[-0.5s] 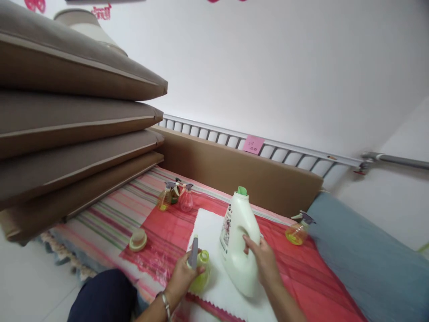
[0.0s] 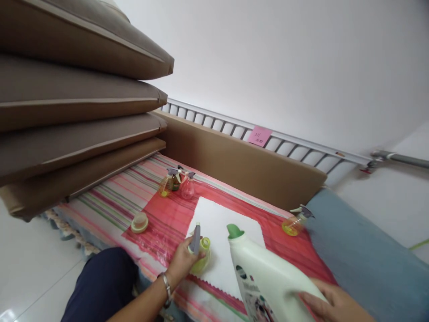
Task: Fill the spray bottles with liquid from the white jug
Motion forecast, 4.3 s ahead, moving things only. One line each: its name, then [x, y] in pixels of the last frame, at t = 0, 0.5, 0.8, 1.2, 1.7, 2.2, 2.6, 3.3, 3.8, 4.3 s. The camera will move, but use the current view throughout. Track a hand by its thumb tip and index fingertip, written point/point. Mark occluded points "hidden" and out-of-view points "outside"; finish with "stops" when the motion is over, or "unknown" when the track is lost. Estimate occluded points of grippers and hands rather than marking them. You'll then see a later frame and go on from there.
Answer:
white detergent jug with green spout: [249, 251] [262, 284] [260, 280] [263, 280] [264, 278] [267, 280] [268, 280] [269, 281] [270, 281] [272, 284]
grey and pale green trigger spray head: [195, 240] [198, 243] [200, 244] stops
left hand: [206, 252]/[203, 239] [207, 255]/[205, 245] [207, 257]/[205, 248] [207, 257]/[207, 247] [207, 257]/[206, 251] [207, 256]/[206, 250] [208, 256]/[206, 250] stops

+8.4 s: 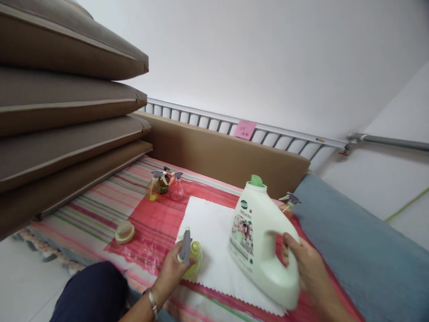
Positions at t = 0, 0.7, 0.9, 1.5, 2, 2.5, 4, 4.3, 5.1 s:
grey and pale green trigger spray head: [186, 246] [186, 245] [186, 247] [201, 229] [233, 214] [200, 235] [201, 237] [199, 239] [195, 238]
left hand: [194, 257]/[193, 242] [196, 256]/[193, 242] [196, 257]/[195, 244] [193, 264]/[189, 240] [193, 266]/[190, 241] [193, 267]/[190, 241] [194, 267]/[191, 240] [197, 255]/[198, 239] [197, 249]/[201, 241]

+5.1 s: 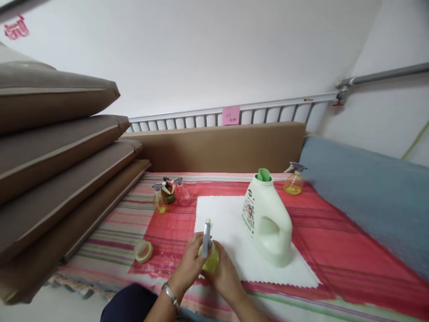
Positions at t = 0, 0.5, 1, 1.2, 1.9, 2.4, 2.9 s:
translucent yellow spray bottle body: [210, 259] [208, 255] [198, 261] [201, 257] [200, 255] [196, 252] [203, 253]
grey and pale green trigger spray head: [206, 238] [196, 228] [184, 225] [186, 228] [176, 218] [161, 206] [157, 206]
left hand: [211, 248]/[213, 239] [207, 239]/[201, 232] [193, 238]/[193, 233] [198, 240]/[194, 233] [191, 229]/[191, 227] [174, 218]/[177, 213] [174, 220]/[177, 213]

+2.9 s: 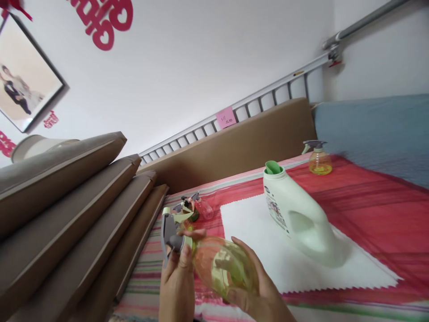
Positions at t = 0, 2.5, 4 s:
translucent yellow spray bottle body: [226, 269] [226, 298] [230, 303]
grey and pale green trigger spray head: [171, 232] [170, 250] [181, 245]
left hand: [188, 242]/[193, 233] [189, 260]/[195, 254] [196, 261]/[204, 254]
right hand: [231, 287]/[234, 241] [246, 273]/[205, 280] [246, 271]/[211, 284]

